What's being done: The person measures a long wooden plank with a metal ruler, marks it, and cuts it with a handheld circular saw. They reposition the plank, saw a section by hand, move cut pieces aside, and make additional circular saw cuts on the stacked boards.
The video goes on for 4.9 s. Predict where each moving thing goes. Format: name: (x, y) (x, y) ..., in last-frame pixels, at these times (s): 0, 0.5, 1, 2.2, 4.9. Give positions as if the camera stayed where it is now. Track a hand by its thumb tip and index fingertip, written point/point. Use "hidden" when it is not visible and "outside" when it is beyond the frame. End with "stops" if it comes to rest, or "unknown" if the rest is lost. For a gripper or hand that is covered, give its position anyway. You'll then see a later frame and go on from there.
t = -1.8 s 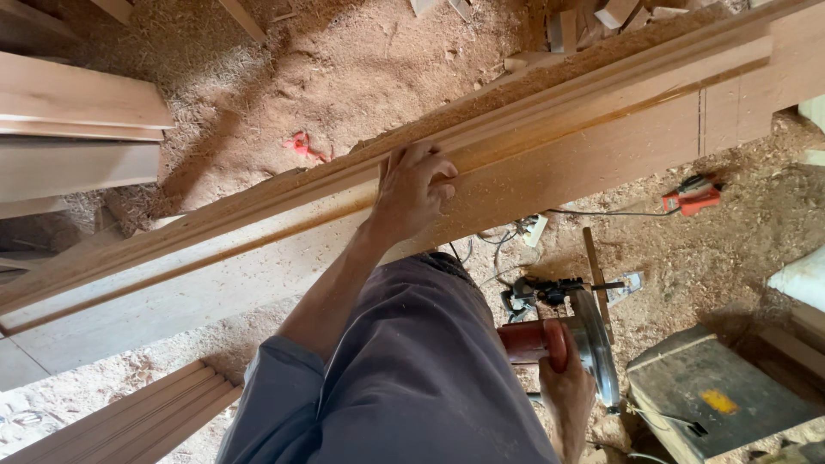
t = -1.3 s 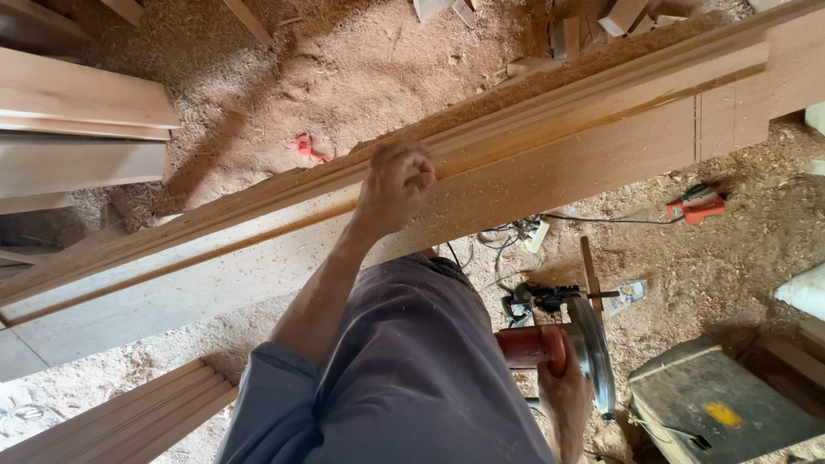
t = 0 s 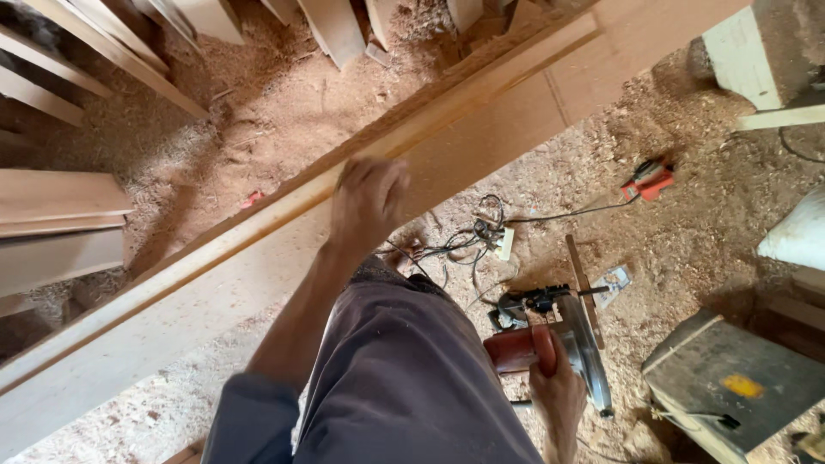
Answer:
long grooved wooden plank: (290, 251) (266, 239) (287, 247) (277, 265) (277, 265)
red handheld circular saw: (552, 345) (560, 345) (600, 314) (736, 36) outside
left hand: (403, 180)/(403, 170) (489, 85)/(479, 80) (461, 119)/(458, 114) (201, 298)/(210, 289) (535, 243)/(533, 256)
right hand: (539, 366)/(557, 333) (540, 357)/(563, 329) (585, 331)/(607, 310) (753, 89)/(754, 44) unknown

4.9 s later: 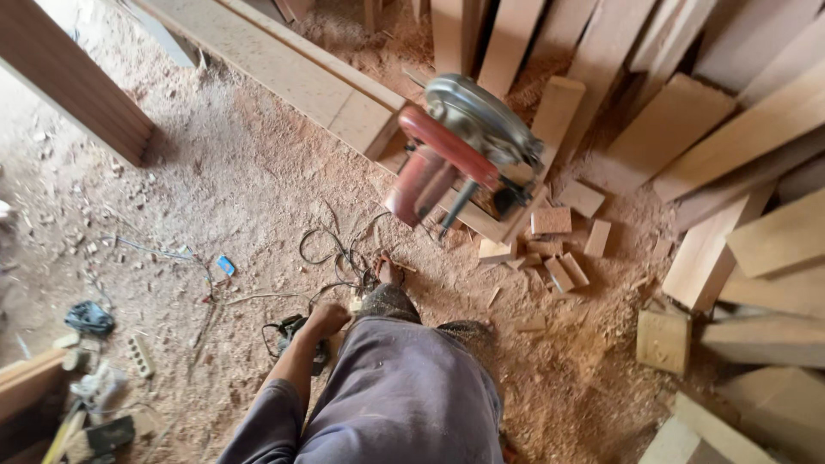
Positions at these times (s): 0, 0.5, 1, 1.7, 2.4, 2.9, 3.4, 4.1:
metal try square with orange label: hidden hidden outside outside (305, 14) (284, 29) (351, 28) outside
left hand: (361, 312)/(351, 318) (345, 262)/(346, 264) (325, 227)/(329, 228) (224, 47)/(195, 51) (210, 53)/(184, 57) (209, 53)/(182, 55) (202, 54)/(176, 57) (170, 47)/(143, 44)

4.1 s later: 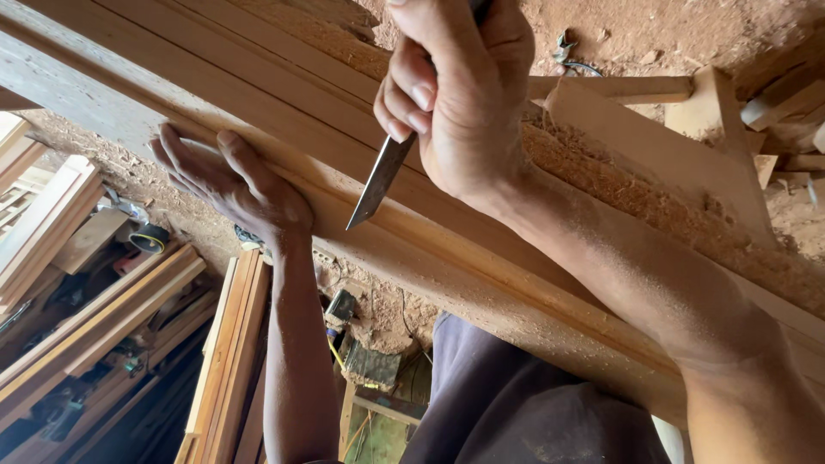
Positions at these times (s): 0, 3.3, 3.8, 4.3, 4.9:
long grooved wooden plank: (342, 213) (342, 213) (342, 213) (342, 213) (357, 128)
metal try square with orange label: (425, 103) hidden (697, 207) (737, 262) (651, 341)
left hand: (226, 145)/(166, 133) (221, 99)/(154, 77) (229, 88)/(166, 76) unknown

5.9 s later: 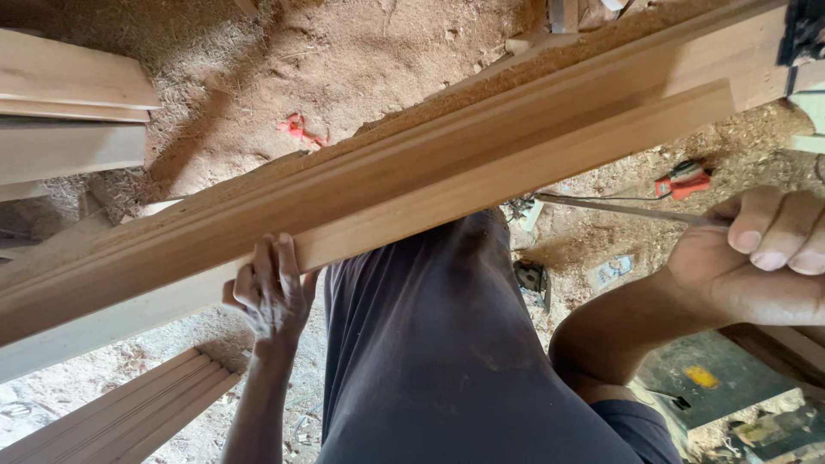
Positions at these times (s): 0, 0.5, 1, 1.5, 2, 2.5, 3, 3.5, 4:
long grooved wooden plank: (342, 232) (329, 226) (340, 186) (337, 157) (319, 175) (303, 180) (248, 178) (208, 131) (218, 67)
metal try square with orange label: (696, 219) (667, 207) (657, 147) (647, 82) (594, 165) (576, 178) (494, 156) (41, 311) outside
left hand: (325, 256)/(279, 237) (331, 244)/(311, 213) (344, 192)/(334, 155) (320, 218)/(328, 208) (293, 215)/(313, 213) (305, 214)/(323, 210) (317, 184)/(330, 177) (426, 132)/(346, 63) (430, 53)/outside
right hand: outside/(802, 269) (765, 209)/(741, 224) unknown

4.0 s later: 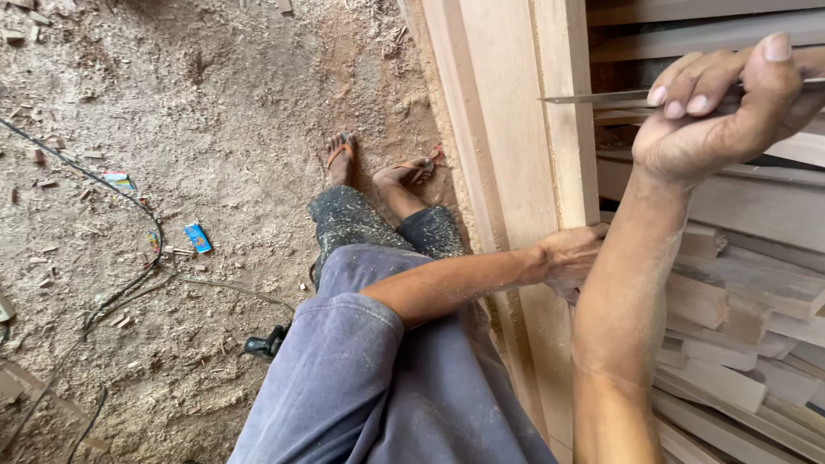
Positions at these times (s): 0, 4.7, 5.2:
long grooved wooden plank: (541, 116) hidden (618, 68)

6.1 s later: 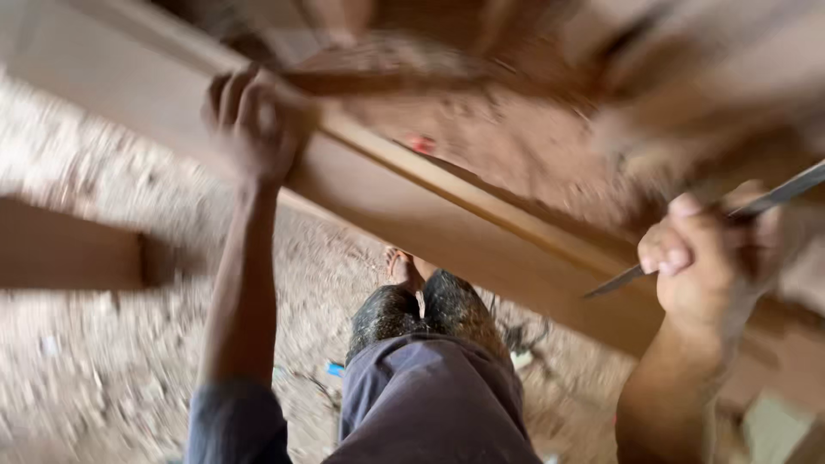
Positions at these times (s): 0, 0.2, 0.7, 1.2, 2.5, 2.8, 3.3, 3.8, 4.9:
long grooved wooden plank: (348, 180) (421, 208) (528, 264) stops
red handheld circular saw: hidden hidden outside outside outside outside outside (590, 437) (588, 410)
metal try square with orange label: (735, 215) (745, 386) outside outside (798, 398) outside stops
left hand: (275, 102)/(268, 90) (344, 181)/(339, 170) (524, 269)/(524, 267) (560, 287)/(607, 225) outside outside outside/(608, 443) (524, 413)/(507, 411) (499, 393)/(507, 389)
right hand: (683, 208)/(702, 234) (676, 361)/(691, 385) (604, 458)/outside (587, 460)/(575, 455) (734, 367)/(743, 344) (783, 452)/(787, 434) outside outside outside/(594, 462)

